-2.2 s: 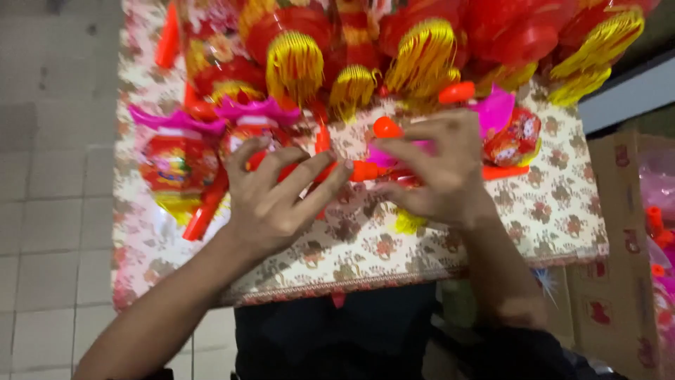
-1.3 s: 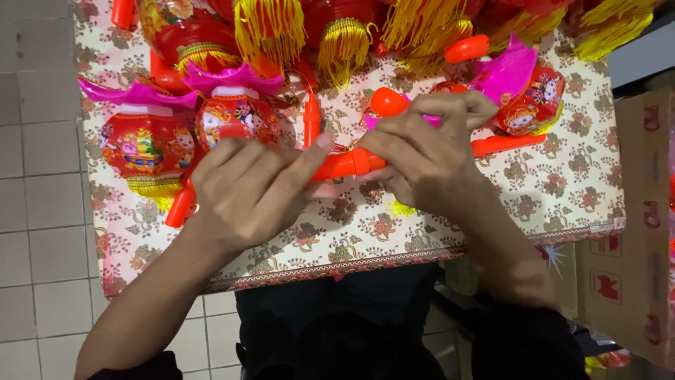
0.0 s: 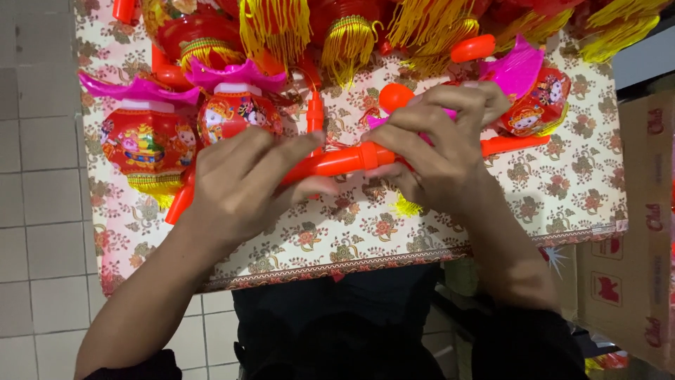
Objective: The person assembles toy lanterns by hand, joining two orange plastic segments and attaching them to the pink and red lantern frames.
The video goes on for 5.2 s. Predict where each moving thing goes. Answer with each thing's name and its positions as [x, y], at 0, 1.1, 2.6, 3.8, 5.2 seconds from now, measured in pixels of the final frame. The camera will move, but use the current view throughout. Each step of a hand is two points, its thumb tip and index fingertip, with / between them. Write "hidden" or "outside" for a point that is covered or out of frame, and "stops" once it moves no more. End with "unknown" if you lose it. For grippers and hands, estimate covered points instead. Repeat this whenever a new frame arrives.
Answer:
orange plastic handle tube: [311, 166] [300, 140] [331, 170] [305, 154] [342, 177]
orange plastic handle cap: [378, 155] [384, 134] [319, 127] stops
blue and white battery: hidden hidden [447, 153] [358, 140] hidden
blue and white battery: hidden hidden [434, 153] hidden [416, 178]
left hand: [338, 191]/[314, 139] [292, 144]/[306, 149] [331, 183]/[343, 152] [328, 163]/[322, 128] [357, 189]/[364, 160]
right hand: [372, 169]/[378, 130] [393, 127]/[395, 116] [451, 158]/[449, 145] [360, 150]/[379, 142] [449, 184]/[457, 176]

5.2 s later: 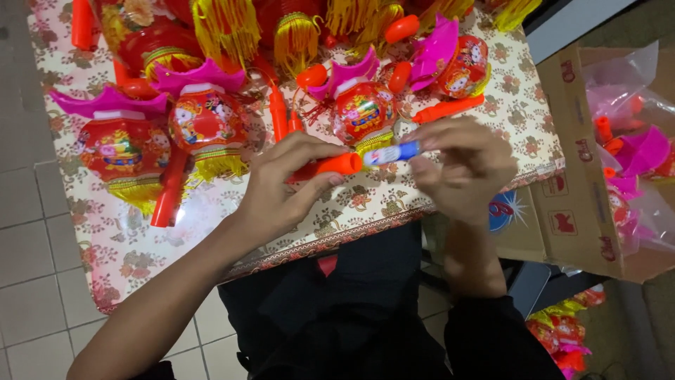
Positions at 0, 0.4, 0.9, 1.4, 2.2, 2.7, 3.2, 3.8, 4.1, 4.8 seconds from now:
orange plastic handle tube: [325, 167] [270, 121] [186, 110] [250, 144] [244, 138] [227, 148] [228, 148] [241, 146] [225, 148] [238, 139]
orange plastic handle cap: [295, 123] hidden hidden hidden [267, 129] [275, 133] [277, 134] [271, 134] [281, 129] [283, 120]
blue and white battery: [390, 154] [282, 111] [205, 96] hidden hidden hidden hidden hidden hidden hidden
left hand: [340, 175]/[342, 148] [266, 123]/[275, 109] [193, 105]/[203, 67] [272, 152]/[263, 125] [269, 146]/[257, 125] [254, 146]/[257, 129] [253, 155]/[254, 131] [251, 143]/[257, 137] [260, 162]/[234, 115] [244, 137]/[246, 116]
right hand: [419, 153]/[425, 145] [320, 130]/[296, 103] [311, 150]/[293, 134] [292, 120]/[276, 111] [267, 144]/[265, 121] [275, 147]/[278, 127] [271, 157]/[278, 134] [275, 137]/[273, 139] [281, 143]/[278, 119] [281, 125]/[287, 122]

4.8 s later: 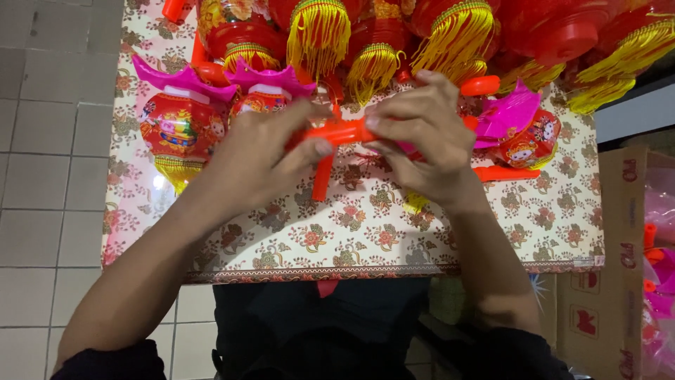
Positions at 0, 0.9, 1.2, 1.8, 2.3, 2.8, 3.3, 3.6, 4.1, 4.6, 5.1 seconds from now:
orange plastic handle tube: [322, 134] [316, 132] [320, 132] [325, 131] [310, 122] [300, 94] [301, 109] [302, 114] [316, 107] [305, 111] [301, 100]
orange plastic handle cap: [369, 129] [377, 130] [373, 133] [369, 130] [345, 104] [326, 63] [323, 82] [332, 69] [342, 72] [329, 80] [321, 59]
small red lantern with pink roof: [411, 151] [411, 151] [411, 151] [411, 151] [411, 151] [442, 133] [435, 112] [443, 103] [446, 103] stops
left hand: [334, 135]/[332, 115] [345, 161]/[322, 103] [333, 135]/[323, 120] [331, 121]/[316, 126] [316, 132]/[316, 98] [295, 107]/[312, 70] [294, 117]/[313, 96] [298, 117]/[312, 78] [310, 118]/[325, 86] [302, 115]/[318, 88] [299, 116]/[297, 67]
right hand: [364, 132]/[372, 132] [367, 138]/[375, 131] [362, 146]/[372, 135] [359, 143]/[368, 125] [411, 103]/[434, 64] [393, 144]/[431, 52] [421, 122]/[455, 40] [426, 107]/[468, 35] [437, 97]/[476, 34] [427, 107]/[469, 37] [427, 104]/[468, 36]

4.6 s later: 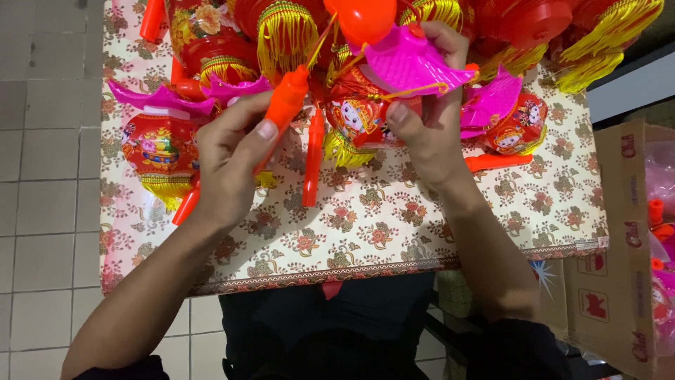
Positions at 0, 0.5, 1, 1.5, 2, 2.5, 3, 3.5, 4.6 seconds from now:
orange plastic handle tube: [274, 118] [272, 108] [276, 109] [278, 110] [340, 213] [328, 296] [315, 239] [291, 139] [271, 131]
orange plastic handle cap: [294, 85] [287, 65] [294, 70] [297, 73] [392, 197] [378, 209] [364, 221] [318, 109] [312, 105]
small red lantern with pink roof: [374, 106] [376, 103] [376, 102] [373, 99] [466, 213] [482, 197] [490, 189] [387, 169] [387, 163]
left hand: [271, 123]/[286, 94] [270, 123]/[264, 76] [276, 127]/[273, 79] [279, 127]/[276, 80] [332, 231]/[354, 192] [330, 326]/[380, 280] [318, 252]/[338, 203] [288, 150]/[301, 118] [297, 138]/[280, 109]
right hand: [391, 103]/[427, 29] [391, 100]/[426, 29] [394, 96]/[431, 25] [393, 97]/[429, 25] [388, 76]/[358, 26] [477, 12]/[421, 33] [491, 78]/[451, 124] [442, 148]/[461, 43] [374, 178]/[395, 79]

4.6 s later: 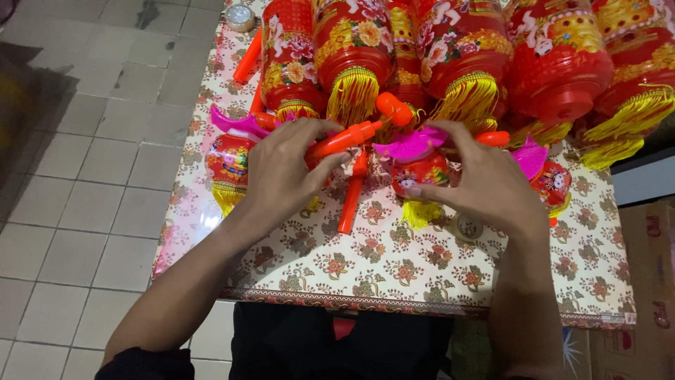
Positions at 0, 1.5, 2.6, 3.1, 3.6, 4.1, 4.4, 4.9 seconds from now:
orange plastic handle tube: [329, 146] [352, 170] [353, 169] [351, 179] [344, 163] [356, 177] [364, 181] [371, 187]
orange plastic handle cap: [364, 131] [387, 172] [385, 171] [375, 176] [378, 162] [383, 161] stops
small red lantern with pink roof: [422, 171] [420, 133] stops
blue and white battery: hidden hidden hidden hidden [363, 155] [380, 173] [413, 159] [475, 196]
left hand: [348, 153]/[338, 130] [367, 183]/[355, 160] [362, 182]/[367, 145] [364, 182]/[350, 176] [356, 168]/[357, 162] [363, 180]/[370, 172] [366, 181]/[375, 175] [378, 194]/[382, 179]
right hand: [404, 196]/[430, 123] [382, 183]/[393, 164] [377, 179]/[385, 157] [368, 170]/[380, 174] [375, 170]/[382, 149] [370, 183]/[371, 169] [420, 168]/[424, 157] [475, 210]/[478, 202]

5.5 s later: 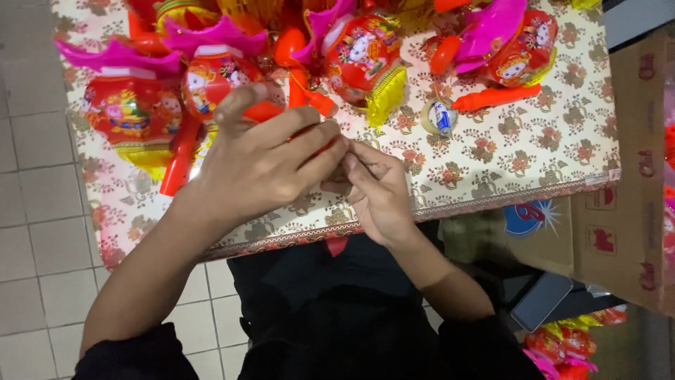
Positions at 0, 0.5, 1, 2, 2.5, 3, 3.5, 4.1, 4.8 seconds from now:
orange plastic handle tube: [270, 114] [277, 108] [297, 126] [232, 56] [274, 80] [280, 76] [277, 98] [267, 113] [236, 86]
orange plastic handle cap: [322, 104] [322, 104] [322, 104] [298, 100] [310, 90] [342, 33] [311, 84] [296, 106] [328, 84]
left hand: [334, 129]/[336, 145] [331, 133]/[338, 141] [306, 143]/[301, 103] [240, 58]/[230, 26] [275, 90]/[275, 59] [288, 83]/[281, 57] [291, 110]/[292, 83] [280, 109]/[284, 103] [266, 109]/[239, 43]
right hand: [346, 161]/[328, 141] [345, 158]/[334, 145] [435, 128]/[448, 115] [334, 112]/[315, 95] [333, 115]/[317, 105] [354, 42]/[349, 25] [320, 99]/[320, 71] [318, 117]/[312, 107] [335, 102]/[346, 75]

